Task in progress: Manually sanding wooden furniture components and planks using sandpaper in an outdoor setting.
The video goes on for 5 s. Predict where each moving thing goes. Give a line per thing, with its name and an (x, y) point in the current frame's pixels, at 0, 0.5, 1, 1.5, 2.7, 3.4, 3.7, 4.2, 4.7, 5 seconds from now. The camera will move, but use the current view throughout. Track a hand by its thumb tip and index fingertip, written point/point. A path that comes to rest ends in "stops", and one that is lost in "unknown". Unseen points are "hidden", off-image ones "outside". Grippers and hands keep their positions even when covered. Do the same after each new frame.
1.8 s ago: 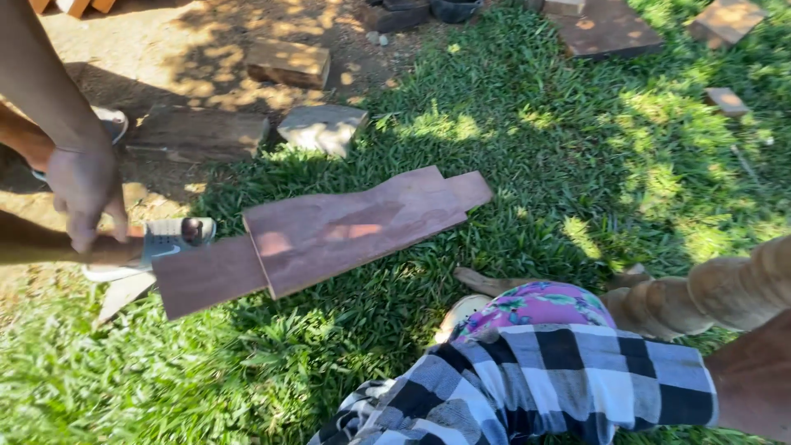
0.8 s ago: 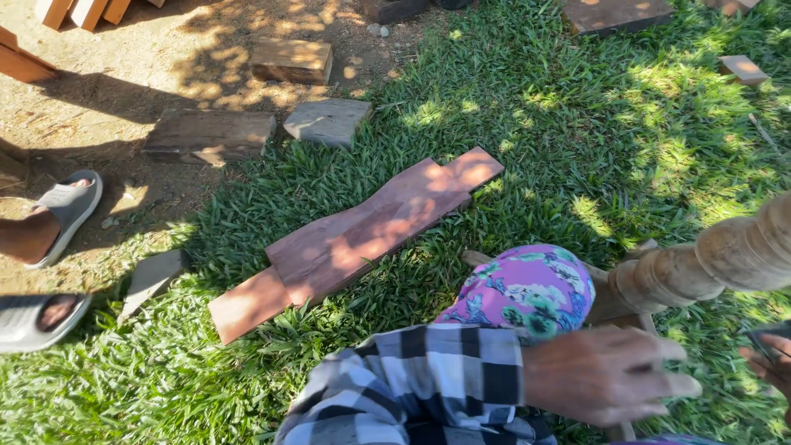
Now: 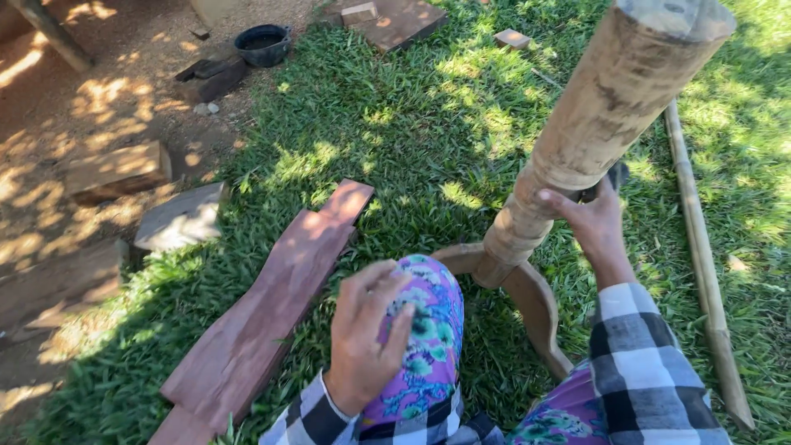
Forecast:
reddish shaped wooden plank: (266, 309) (266, 309) (266, 309) (266, 309) (266, 309) (266, 309) (266, 309) (243, 323) (209, 315) (168, 294)
turned wooden pedestal with curved feet: (550, 185) (590, 205) outside outside hidden hidden hidden hidden hidden hidden
folded dark sandpaper: (612, 177) hidden hidden hidden (368, 245) (325, 318) outside outside outside outside
left hand: (406, 303)/(399, 273) (590, 222)/(562, 127) outside (348, 188)/(342, 158) (329, 276)/(343, 245) (307, 320)/(309, 319) outside outside outside outside
right hand: (540, 196)/(573, 160) (542, 217)/(579, 180) (767, 242)/outside outside (392, 257)/(384, 181) (341, 300)/(342, 285) (351, 300)/(348, 270) (322, 320)/(324, 287) (322, 307)/(313, 281) (268, 333)/(248, 280)

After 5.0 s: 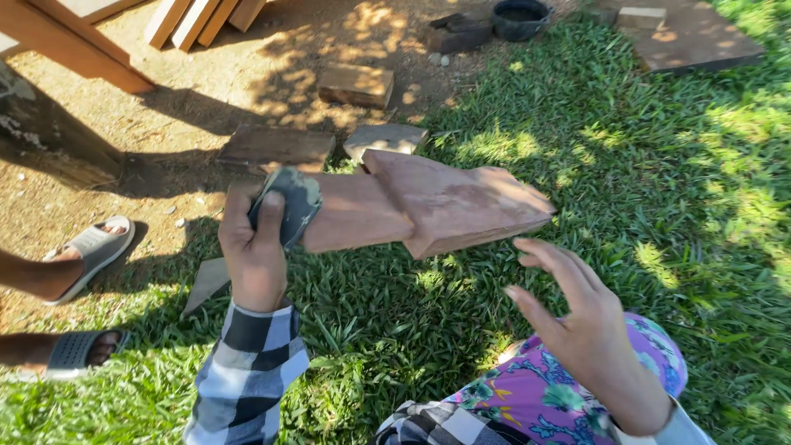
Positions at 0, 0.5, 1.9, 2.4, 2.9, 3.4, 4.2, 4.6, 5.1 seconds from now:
reddish shaped wooden plank: (426, 204) (628, 145) outside outside (730, 418) (706, 419) (707, 435) (691, 415) (691, 415)
folded dark sandpaper: (288, 205) (649, 16) (579, 231) (580, 267) (565, 291) (566, 301) (548, 299) (647, 280) outside
left hand: (275, 196)/(275, 203) (616, 9)/(600, 9) (580, 232)/(584, 217) (581, 259)/(585, 253) (571, 284)/(575, 280) (569, 291)/(571, 287) (546, 289)/(545, 289) (616, 266)/(622, 264) outside
right hand: (511, 294)/(527, 241) (714, 100)/(762, 42) outside outside outside outside outside outside outside

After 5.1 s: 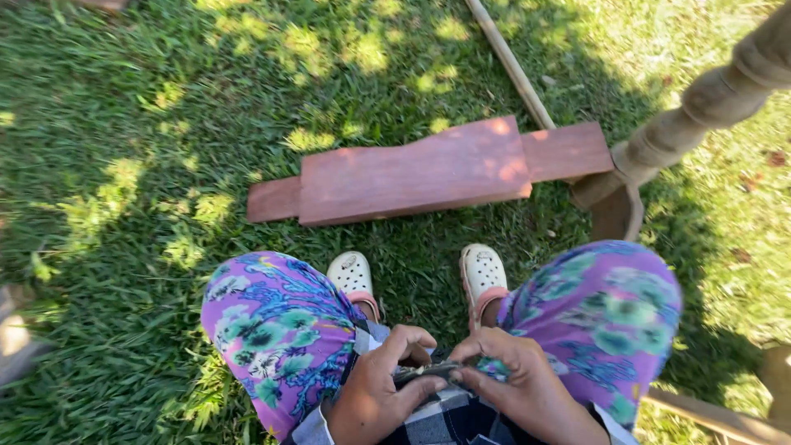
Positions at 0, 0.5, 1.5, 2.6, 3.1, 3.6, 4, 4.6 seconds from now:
reddish shaped wooden plank: (420, 176) (420, 176) (420, 176) (420, 176) (420, 176) (420, 176) (434, 176) (438, 198)
folded dark sandpaper: (433, 372) (479, 358) (393, 162) (488, 186) (462, 155) (340, 160) (382, 151) (297, 161)
left hand: (441, 384)/(430, 348) (476, 369)/(472, 352) (397, 176)/(387, 162) (492, 180)/(492, 176) (461, 168)/(462, 155) (349, 165)/(350, 167) (385, 159)/(389, 158) (300, 161)/(306, 163)
right hand: (462, 375)/(460, 363) (511, 353)/(513, 341) (507, 175)/(513, 155) (507, 177)/(508, 162) (485, 245)/(478, 248) (499, 223)/(491, 212) (532, 196)/(527, 201) (537, 212)/(533, 218)

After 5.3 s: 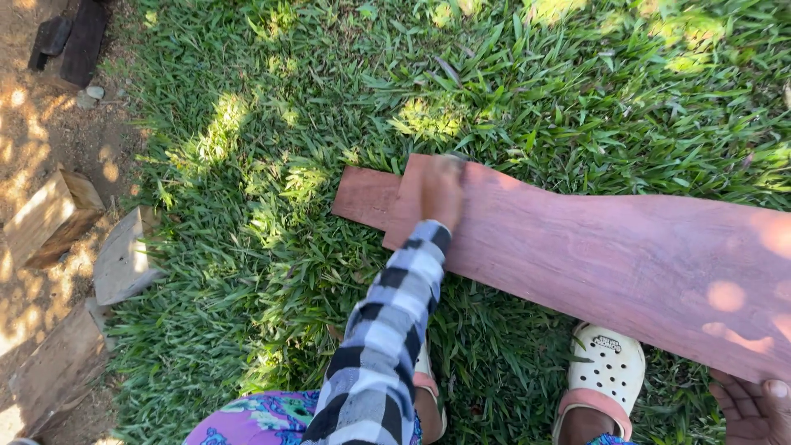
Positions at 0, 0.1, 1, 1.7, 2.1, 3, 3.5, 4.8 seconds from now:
reddish shaped wooden plank: (606, 260) (604, 256) (602, 255) (602, 253) (599, 253) (620, 252) (658, 258) (674, 257)
folded dark sandpaper: (452, 163) (478, 166) (483, 202) (432, 197) (599, 299) (438, 215) (512, 208) outside
left hand: (443, 171)/(448, 165) (461, 177)/(470, 165) (476, 204)/(478, 200) (432, 201)/(435, 201) (583, 306)/(589, 297) (447, 228)/(447, 227) (513, 227)/(518, 212) outside
right hand: (767, 373)/(748, 359) (767, 374)/(751, 362) (758, 370)/(741, 361) (760, 370)/(741, 359) (765, 372)/(733, 357) (771, 376)/(758, 372) (778, 382)/(767, 363) (774, 375)/(755, 348)

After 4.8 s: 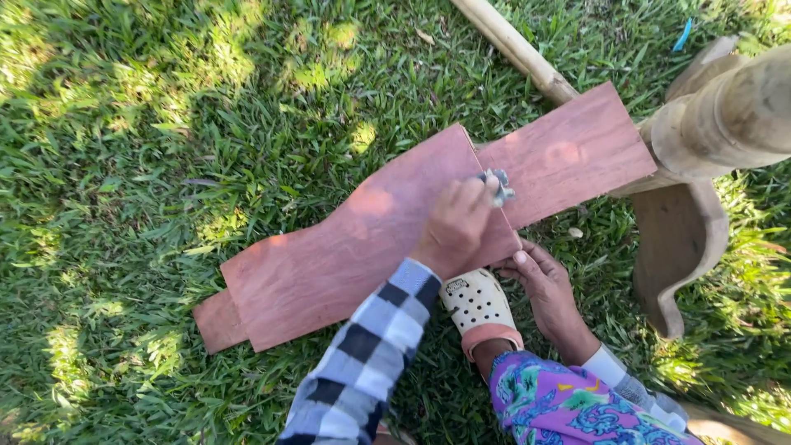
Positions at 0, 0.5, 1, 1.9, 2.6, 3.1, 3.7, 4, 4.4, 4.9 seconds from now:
reddish shaped wooden plank: (393, 235) (380, 237) (398, 228) (398, 244) (421, 231) (433, 229) (420, 242) (414, 243) (402, 245) (394, 234)
folded dark sandpaper: (496, 187) (428, 145) (248, 276) (357, 315) (213, 358) (213, 344) (238, 280) (204, 303) (467, 263) (433, 279)
left hand: (474, 190)/(479, 173) (451, 168)/(450, 150) (262, 276)/(261, 265) (344, 333)/(338, 317) (222, 357)/(231, 350) (215, 351)/(210, 344) (225, 295)/(233, 286) (216, 304)/(217, 301) (461, 281)/(456, 259) (431, 299)/(423, 280)
right hand: (518, 255)/(504, 240) (520, 256)/(504, 243) (518, 259)/(507, 246) (519, 271)/(505, 266) (547, 263)/(532, 253) (557, 255)/(551, 248) (553, 256)/(538, 249) (533, 273)/(518, 255) (533, 271)/(522, 266) (532, 260)/(514, 253)

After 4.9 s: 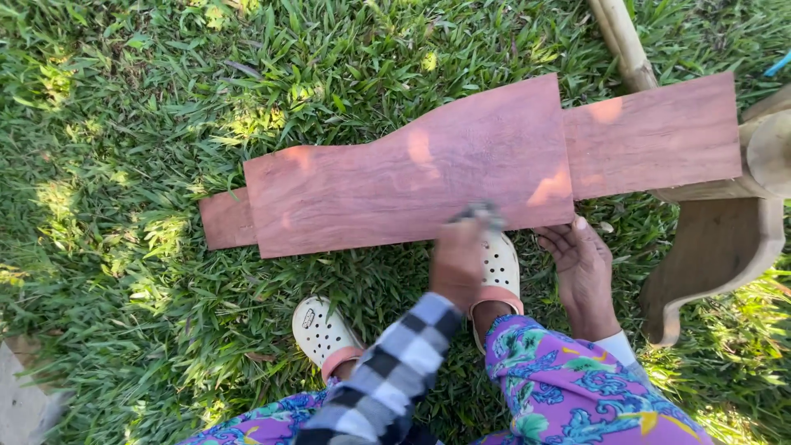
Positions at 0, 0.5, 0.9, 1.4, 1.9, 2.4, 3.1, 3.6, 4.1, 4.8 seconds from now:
reddish shaped wooden plank: (433, 176) (432, 178) (428, 178) (426, 175) (426, 176) (423, 178) (433, 197) stops
folded dark sandpaper: (482, 216) (506, 207) (499, 213) (522, 211) (570, 209) (566, 197) (374, 174) (311, 201) (451, 179) (334, 181)
left hand: (475, 235)/(472, 215) (496, 232)/(504, 203) (496, 236)/(515, 210) (515, 236)/(537, 213) (555, 219)/(573, 197) (545, 208)/(559, 181) (378, 189)/(375, 180) (315, 216)/(311, 214) (439, 199)/(438, 183) (337, 200)/(341, 191)
right hand: (582, 222)/(562, 213) (591, 216)/(561, 208) (594, 216)/(557, 206) (605, 215)/(557, 208) (607, 215)/(557, 209) (585, 218)/(554, 211) (566, 218)/(591, 195) (431, 239)/(444, 174) (493, 214)/(512, 173) (497, 206)/(514, 172)

